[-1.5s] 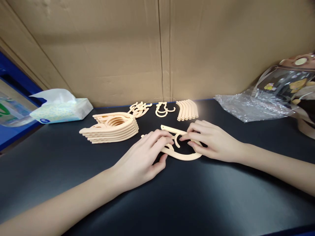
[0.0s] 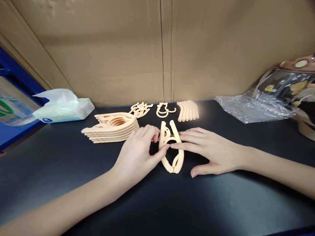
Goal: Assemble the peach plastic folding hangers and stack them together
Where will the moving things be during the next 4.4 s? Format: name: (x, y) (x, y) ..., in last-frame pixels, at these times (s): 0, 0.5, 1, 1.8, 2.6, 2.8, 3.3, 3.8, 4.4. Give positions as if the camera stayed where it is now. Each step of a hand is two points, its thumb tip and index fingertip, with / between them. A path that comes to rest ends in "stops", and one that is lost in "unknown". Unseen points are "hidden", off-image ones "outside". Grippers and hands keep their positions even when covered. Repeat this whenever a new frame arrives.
peach folding hanger: (171, 148) (158, 144) (157, 144) (162, 143) (165, 143) (164, 143) (164, 143) (166, 142) (167, 141)
small peach hanger clip: (171, 139) (178, 136) (192, 142) hidden (187, 136) (185, 137) (191, 137) (191, 138) (192, 140)
left hand: (165, 143)/(155, 145) (156, 139)/(154, 142) (153, 137)/(160, 141) (161, 143)/(165, 139) (171, 159)/(168, 151) (170, 157)/(166, 156) (169, 154)/(168, 155) (168, 151)/(167, 154) (168, 151)/(171, 151)
right hand: (190, 177)/(171, 148) (189, 145)/(182, 135) (202, 130)/(195, 135) (189, 145)/(186, 140) (191, 139)/(189, 140) (195, 135)/(186, 136) (191, 138)/(192, 141) (190, 142)/(186, 143) (191, 143)/(192, 150)

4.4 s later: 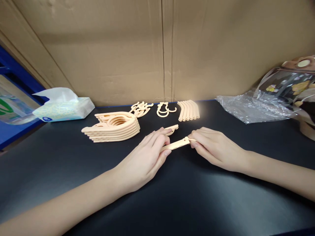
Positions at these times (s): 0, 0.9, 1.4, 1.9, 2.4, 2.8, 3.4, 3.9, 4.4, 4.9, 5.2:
peach folding hanger: (168, 141) (170, 142) (172, 143) (173, 143) (173, 144) (172, 145) (172, 145) (172, 145) (166, 148) (162, 147) (161, 147)
small peach hanger clip: (193, 140) (194, 140) (195, 144) (195, 147) (197, 148) (198, 148) (198, 149) (198, 151) (198, 160) (192, 149) (190, 149)
left hand: (169, 150)/(171, 151) (172, 152)/(172, 154) (171, 154)/(175, 152) (171, 154)/(179, 145) (172, 155)/(176, 150) (172, 156)/(171, 158) (171, 155)/(177, 151) (171, 155)/(172, 158) (164, 143)/(170, 141) (163, 143)/(168, 136) (162, 142)/(164, 135)
right hand: (192, 143)/(193, 150) (186, 145)/(198, 150) (188, 149)/(197, 149) (189, 149)/(199, 148) (189, 150)/(198, 149) (188, 152)/(200, 154) (189, 150)/(198, 153) (188, 151)/(198, 153) (194, 163)/(195, 162) (192, 162)/(188, 163) (192, 162)/(182, 161)

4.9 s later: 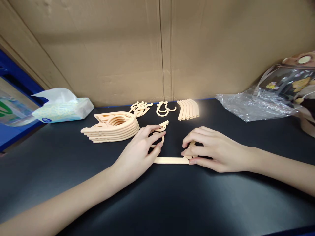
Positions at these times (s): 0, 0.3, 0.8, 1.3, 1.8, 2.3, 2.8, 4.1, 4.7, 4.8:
peach folding hanger: (161, 146) (161, 146) (162, 150) (165, 160) (168, 146) (180, 153) (179, 153) (179, 153) (179, 153) (178, 150)
small peach hanger clip: (191, 148) (190, 148) (190, 143) (173, 158) (179, 146) (183, 135) (177, 138) (170, 145) (169, 145) (167, 141)
left hand: (162, 142)/(167, 135) (161, 141)/(164, 135) (162, 144)/(162, 137) (163, 142)/(161, 138) (157, 141)/(167, 137) (152, 144)/(169, 133) (161, 148)/(170, 135) (178, 172)/(179, 138) (175, 170)/(178, 134) (171, 164)/(177, 128)
right hand: (192, 160)/(187, 161) (192, 161)/(181, 159) (187, 159)/(185, 146) (191, 183)/(180, 171) (199, 149)/(185, 152) (192, 138)/(184, 139) (188, 146)/(183, 143) (189, 160)/(174, 144) (197, 124)/(187, 128) (200, 117)/(190, 126)

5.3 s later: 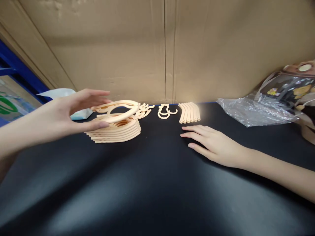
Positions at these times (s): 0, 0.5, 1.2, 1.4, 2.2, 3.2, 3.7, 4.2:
peach folding hanger: (117, 111) (116, 118) stops
left hand: (110, 123)/(110, 97) (108, 126)/(111, 107) (110, 127)/(112, 109) (110, 127)/(111, 109) (109, 129)/(112, 109) (110, 124)/(112, 103) (168, 162)/(170, 134) (173, 155)/(173, 134)

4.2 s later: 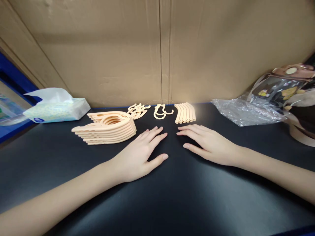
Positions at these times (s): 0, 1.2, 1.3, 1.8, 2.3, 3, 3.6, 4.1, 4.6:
pair of peach hanger arms: (191, 111) (201, 111) (206, 114) (216, 136) (176, 151) (175, 154) stops
peach hanger hook: (158, 115) (158, 115) (158, 115) (158, 115) (158, 115) (158, 115) (158, 115) (159, 115) (157, 123)
right hand: (185, 145)/(179, 136) (200, 121)/(205, 120) (205, 120)/(211, 122) (217, 137)/(219, 138) (185, 155)/(187, 156) (185, 161)/(183, 154) stops

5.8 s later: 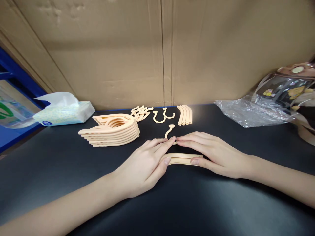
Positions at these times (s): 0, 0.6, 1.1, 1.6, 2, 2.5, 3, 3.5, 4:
peach hanger hook: (168, 134) (179, 144) (185, 141) (188, 140) (189, 140) (189, 139) (190, 137) stops
peach hanger hook: (157, 119) (157, 119) (157, 119) (157, 119) (157, 119) (157, 119) (158, 117) (168, 113) (168, 114)
left hand: (170, 159)/(177, 141) (175, 168)/(173, 151) (170, 164)/(165, 161) (170, 164)/(166, 162) (170, 164)/(165, 162) (171, 165)/(166, 162) (171, 131)/(165, 122) (181, 124)/(171, 115) (159, 121)/(154, 122)
right hand: (191, 161)/(176, 145) (189, 149)/(184, 150) (191, 143)/(190, 144) (190, 145)/(190, 144) (190, 145)/(190, 143) (189, 145)/(190, 143) (190, 142)/(190, 144) stops

